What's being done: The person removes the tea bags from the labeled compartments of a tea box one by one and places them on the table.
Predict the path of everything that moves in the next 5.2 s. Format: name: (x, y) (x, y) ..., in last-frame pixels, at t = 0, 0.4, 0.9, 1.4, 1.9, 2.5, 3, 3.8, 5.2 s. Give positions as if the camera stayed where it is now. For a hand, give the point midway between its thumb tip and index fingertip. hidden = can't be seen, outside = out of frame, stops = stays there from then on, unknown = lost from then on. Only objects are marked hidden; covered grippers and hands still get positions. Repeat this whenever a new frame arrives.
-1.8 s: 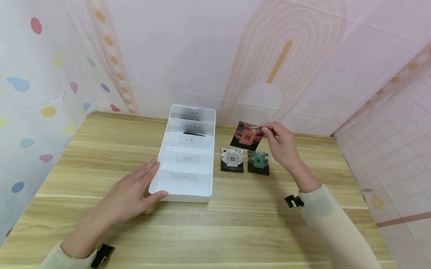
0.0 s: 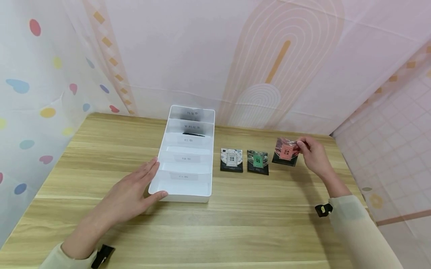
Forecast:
red tea bag: (286, 152) (288, 156) (287, 163) stops
right hand: (286, 143) (286, 147) (284, 152) (280, 154) (279, 155) (282, 151) (283, 142) (271, 136) (225, 132)

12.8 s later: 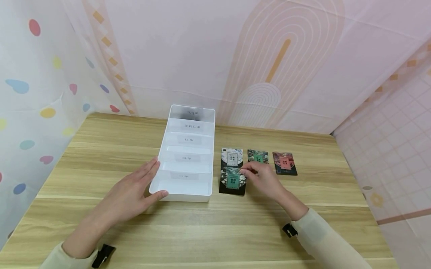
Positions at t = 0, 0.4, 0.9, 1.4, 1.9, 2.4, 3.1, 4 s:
teal tea bag: (232, 181) (232, 184) (233, 188) stops
right hand: (230, 171) (229, 173) (229, 177) (229, 180) (230, 180) (231, 180) (232, 167) (222, 141)

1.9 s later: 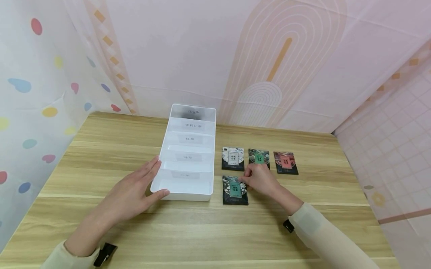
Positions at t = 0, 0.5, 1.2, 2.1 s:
right hand: (231, 180) (232, 180) (233, 166) (223, 140)

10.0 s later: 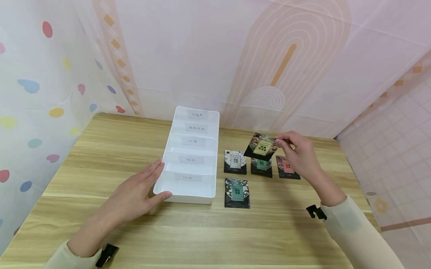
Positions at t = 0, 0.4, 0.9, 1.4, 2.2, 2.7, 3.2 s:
yellow tea bag: hidden (267, 156) (271, 168) (271, 179) (268, 191) (266, 193) (266, 194)

